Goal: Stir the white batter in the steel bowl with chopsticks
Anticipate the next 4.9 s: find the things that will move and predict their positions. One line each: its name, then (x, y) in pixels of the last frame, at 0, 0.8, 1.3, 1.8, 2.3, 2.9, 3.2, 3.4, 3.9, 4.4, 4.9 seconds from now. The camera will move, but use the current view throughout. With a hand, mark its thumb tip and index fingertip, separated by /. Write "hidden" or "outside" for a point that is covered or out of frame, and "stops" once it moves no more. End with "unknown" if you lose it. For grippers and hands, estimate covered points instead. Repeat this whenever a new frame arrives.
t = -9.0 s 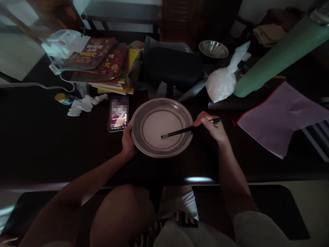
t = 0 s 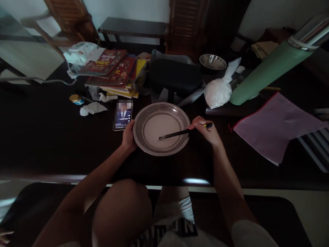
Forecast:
pair of black chopsticks: (186, 132) (189, 127) (194, 129) (185, 129) (193, 128) (192, 126) (186, 128) (186, 131) (191, 126) (187, 131) (192, 128)

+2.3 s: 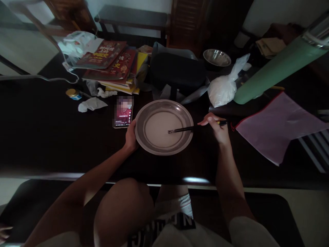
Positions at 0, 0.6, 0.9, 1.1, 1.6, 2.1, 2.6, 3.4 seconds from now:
pair of black chopsticks: (197, 127) (196, 125) (189, 128) (190, 130) (195, 125) (190, 131) (195, 128) (194, 125)
left hand: (136, 118)/(139, 124) (136, 119)/(140, 123) (137, 119)/(140, 122) (136, 120)/(139, 123) (136, 119)/(139, 124) (136, 118)/(140, 121) (136, 121)/(139, 121) (136, 117)/(142, 117)

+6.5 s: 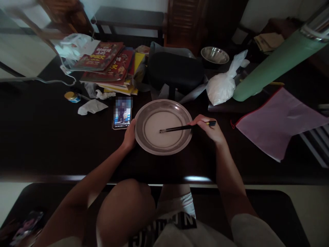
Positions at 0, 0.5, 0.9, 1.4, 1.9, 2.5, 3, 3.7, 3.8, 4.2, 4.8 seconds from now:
pair of black chopsticks: (188, 127) (197, 125) (194, 127) (189, 125) (195, 126) (192, 124) (192, 129) (191, 130) (191, 126) (195, 126) (193, 124)
right hand: (198, 122)/(192, 126) (204, 115)/(197, 121) (203, 117)/(196, 123) (198, 121)/(193, 124) (205, 116)/(197, 122) (202, 119)/(195, 123) (201, 119)/(194, 125) (201, 119)/(195, 125) (202, 118)/(196, 124) (205, 115)/(198, 122) (202, 117)/(196, 122)

